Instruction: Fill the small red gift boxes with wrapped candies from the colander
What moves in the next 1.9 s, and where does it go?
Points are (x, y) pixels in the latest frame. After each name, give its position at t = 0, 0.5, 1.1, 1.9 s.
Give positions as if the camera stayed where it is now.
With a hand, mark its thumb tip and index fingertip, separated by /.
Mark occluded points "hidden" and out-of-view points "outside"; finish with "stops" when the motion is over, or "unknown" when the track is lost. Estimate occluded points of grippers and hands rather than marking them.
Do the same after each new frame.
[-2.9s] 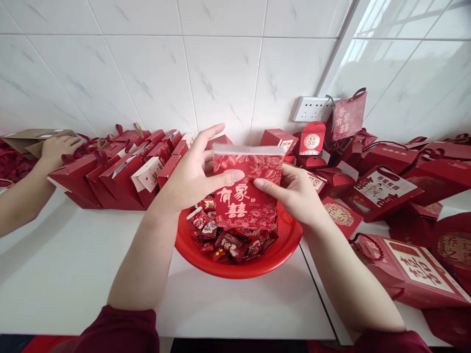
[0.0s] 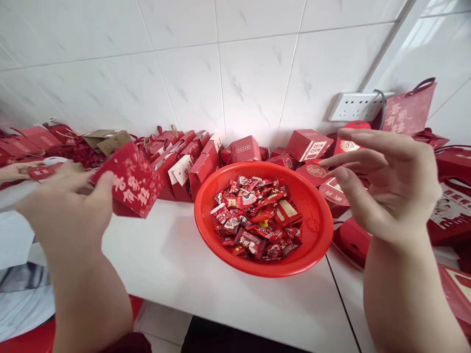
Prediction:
red floral gift box with gold characters: (189, 197) (148, 207) (151, 203) (162, 197)
right hand: (333, 178)/(362, 136) (342, 176)/(367, 137) (336, 178)/(347, 144) (385, 162)/(395, 134)

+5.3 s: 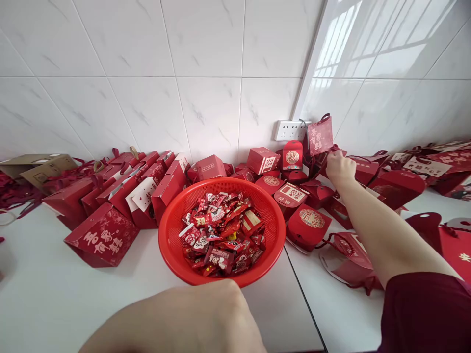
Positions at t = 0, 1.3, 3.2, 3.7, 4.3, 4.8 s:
plain red gift box with window: hidden (225, 220) (200, 193) (182, 185) (194, 193) (205, 201)
left hand: outside (213, 214)/(215, 214) (191, 184)/(195, 178) (169, 166)/(173, 162) (182, 176)/(189, 171) (197, 181)/(202, 179)
right hand: (325, 160)/(326, 156) (239, 197)/(238, 198) (251, 192)/(245, 195) (255, 217)/(246, 223) (245, 205)/(231, 190) (242, 208)/(240, 212)

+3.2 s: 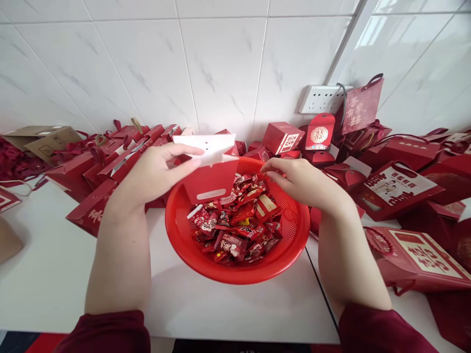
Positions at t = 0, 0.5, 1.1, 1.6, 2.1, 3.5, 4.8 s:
plain red gift box with window: (210, 172) (187, 161) (202, 172) (215, 182) (216, 192) (208, 194) (203, 187)
large red candy packet with cartoon couple: hidden hidden hidden hidden (245, 161) (241, 166) (254, 189)
left hand: (199, 161)/(203, 154) (169, 136)/(175, 131) (187, 149)/(195, 143) (206, 157)/(211, 155) (235, 170)/(237, 161) (230, 171)/(229, 179) (200, 176)/(205, 151)
right hand: (270, 173)/(263, 177) (271, 202)/(260, 208) (260, 188)/(244, 170) (257, 191)/(254, 196) (260, 168)/(253, 163) (247, 171)/(238, 175) (263, 192)/(252, 191)

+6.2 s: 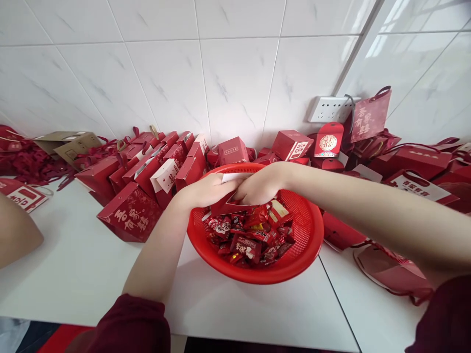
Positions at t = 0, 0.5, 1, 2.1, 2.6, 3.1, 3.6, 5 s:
plain red gift box with window: (230, 199) (232, 197) (233, 202) (240, 188) (240, 188) (240, 189) (240, 189) (247, 197)
left hand: (244, 180)/(259, 176) (236, 175)/(246, 171) (232, 183)/(239, 189) (237, 176)/(229, 182) (236, 175)/(228, 182) (237, 177)/(228, 183) (238, 177)/(231, 183) (250, 191)/(249, 203)

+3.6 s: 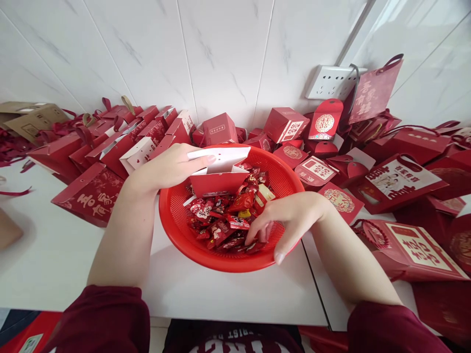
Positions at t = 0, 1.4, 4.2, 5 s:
plain red gift box with window: (219, 174) (222, 184) hidden (217, 167)
left hand: (214, 160)/(209, 167) (225, 177)/(227, 190) unknown
right hand: (279, 268)/(248, 248) (260, 213)/(261, 222) (253, 226)/(253, 228) (242, 206)/(232, 206)

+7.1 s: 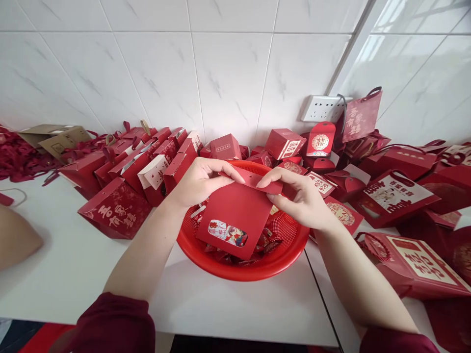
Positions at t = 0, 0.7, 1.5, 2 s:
plain red gift box with window: (235, 216) (238, 228) (120, 205) (138, 217)
large red candy packet with cartoon couple: (227, 233) (229, 245) (142, 221) (153, 224)
left hand: (235, 178)/(242, 183) (241, 212)/(253, 208) (89, 176)/(77, 181) (122, 202)/(117, 210)
right hand: (271, 196)/(261, 188) (281, 216)/(272, 229) unknown

